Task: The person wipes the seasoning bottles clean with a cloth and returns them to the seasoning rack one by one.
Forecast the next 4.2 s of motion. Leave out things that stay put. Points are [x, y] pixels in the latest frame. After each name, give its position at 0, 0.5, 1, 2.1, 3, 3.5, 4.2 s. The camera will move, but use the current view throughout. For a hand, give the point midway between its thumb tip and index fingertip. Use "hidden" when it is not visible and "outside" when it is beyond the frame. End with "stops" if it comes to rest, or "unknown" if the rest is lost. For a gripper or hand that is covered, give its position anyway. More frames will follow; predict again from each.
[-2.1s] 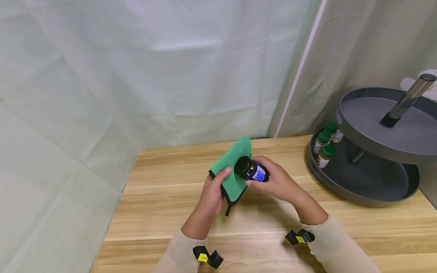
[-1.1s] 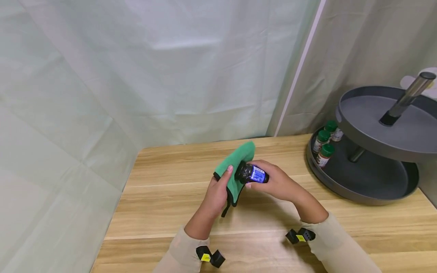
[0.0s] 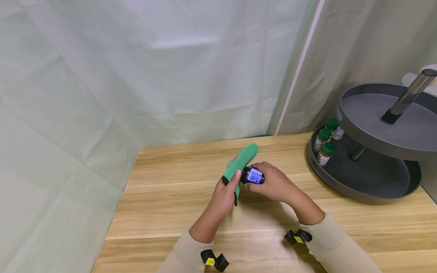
left hand: [232, 163] [230, 163] [229, 161] [234, 163] [219, 161] [230, 165] [228, 163]
right hand: [240, 177] [240, 170] [233, 181] [238, 170] [236, 168] [241, 162] [234, 165]

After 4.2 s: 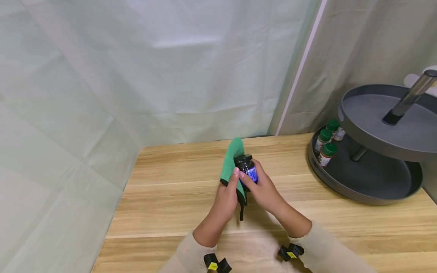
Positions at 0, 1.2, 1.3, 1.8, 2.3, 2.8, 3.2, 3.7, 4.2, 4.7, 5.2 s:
dark jar with blue label: [247, 170] [250, 164] [248, 165] [240, 170] [242, 168] [248, 162] [241, 169] [243, 168] [249, 162] [239, 171] [240, 168]
left hand: [228, 163] [237, 166] [235, 166] [222, 161] [227, 164] [237, 169] [225, 164] [226, 163] [234, 163] [221, 160] [221, 161]
right hand: [235, 165] [242, 160] [241, 160] [232, 165] [238, 161] [244, 156] [237, 163] [238, 164] [243, 160] [232, 170] [234, 167]

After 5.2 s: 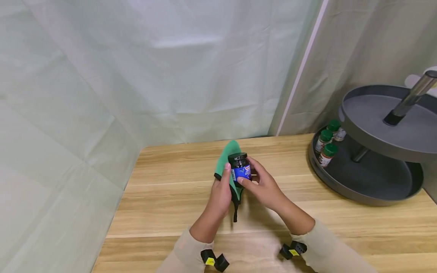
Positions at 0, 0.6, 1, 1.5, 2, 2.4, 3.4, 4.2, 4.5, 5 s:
dark jar with blue label: [240, 168] [249, 162] [243, 167] [238, 170] [247, 162] [245, 167] [242, 166] [238, 172] [239, 168] [248, 162]
green cloth with black trim: [227, 164] [235, 168] [228, 166] [224, 165] [233, 168] [231, 167] [227, 166] [225, 166] [225, 165] [233, 167]
left hand: [221, 161] [232, 164] [225, 163] [218, 159] [230, 164] [227, 163] [224, 162] [217, 157] [219, 159] [229, 162]
right hand: [234, 167] [243, 161] [236, 166] [232, 169] [242, 161] [239, 165] [237, 164] [231, 171] [233, 169] [243, 161]

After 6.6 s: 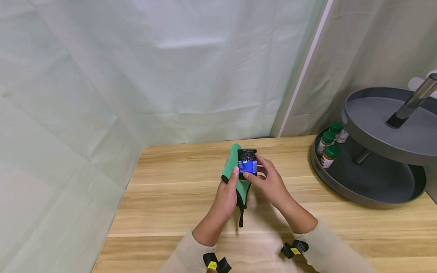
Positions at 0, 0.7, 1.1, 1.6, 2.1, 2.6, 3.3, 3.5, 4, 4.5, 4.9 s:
dark jar with blue label: [247, 163] [237, 170] [240, 166] [244, 165] [238, 169] [243, 165] [238, 169] [238, 169] [247, 163] [242, 169] [237, 170]
green cloth with black trim: [234, 168] [224, 167] [227, 166] [230, 168] [224, 166] [229, 168] [225, 167] [224, 166] [233, 169] [228, 168] [223, 166]
left hand: [227, 160] [219, 160] [222, 160] [226, 160] [222, 160] [226, 160] [221, 158] [220, 158] [227, 160] [223, 158] [217, 157]
right hand: [242, 163] [233, 171] [236, 168] [238, 167] [234, 171] [238, 165] [234, 171] [234, 170] [242, 163] [235, 170] [233, 171]

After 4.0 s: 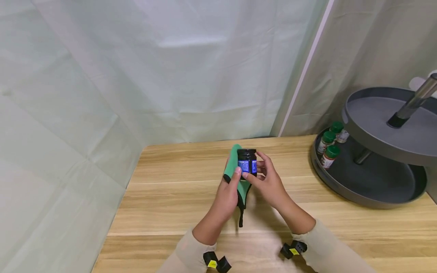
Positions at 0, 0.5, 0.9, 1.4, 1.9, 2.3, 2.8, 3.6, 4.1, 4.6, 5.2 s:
dark jar with blue label: [247, 163] [242, 169] [237, 169] [248, 165] [251, 163] [247, 172] [256, 165] [258, 166] [255, 168] [262, 163] [257, 166]
green cloth with black trim: [234, 168] [228, 167] [223, 166] [235, 172] [238, 176] [234, 175] [238, 175] [243, 185] [238, 180] [239, 178] [241, 184]
left hand: [228, 159] [223, 157] [218, 157] [230, 161] [231, 162] [225, 161] [225, 162] [231, 166] [224, 164] [223, 163] [228, 165]
right hand: [243, 163] [235, 170] [233, 171] [241, 167] [243, 163] [236, 173] [244, 165] [246, 165] [243, 168] [250, 161] [245, 166]

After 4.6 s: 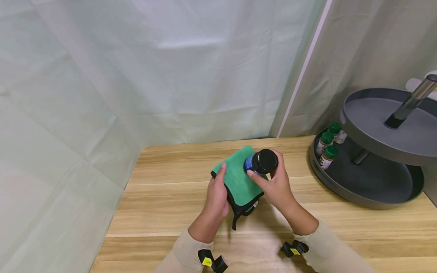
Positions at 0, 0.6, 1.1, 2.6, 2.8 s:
dark jar with blue label: [261, 163] [256, 167] [252, 172] [264, 163] [272, 160]
right hand: [249, 161] [243, 166] [240, 171] [253, 161] [262, 157]

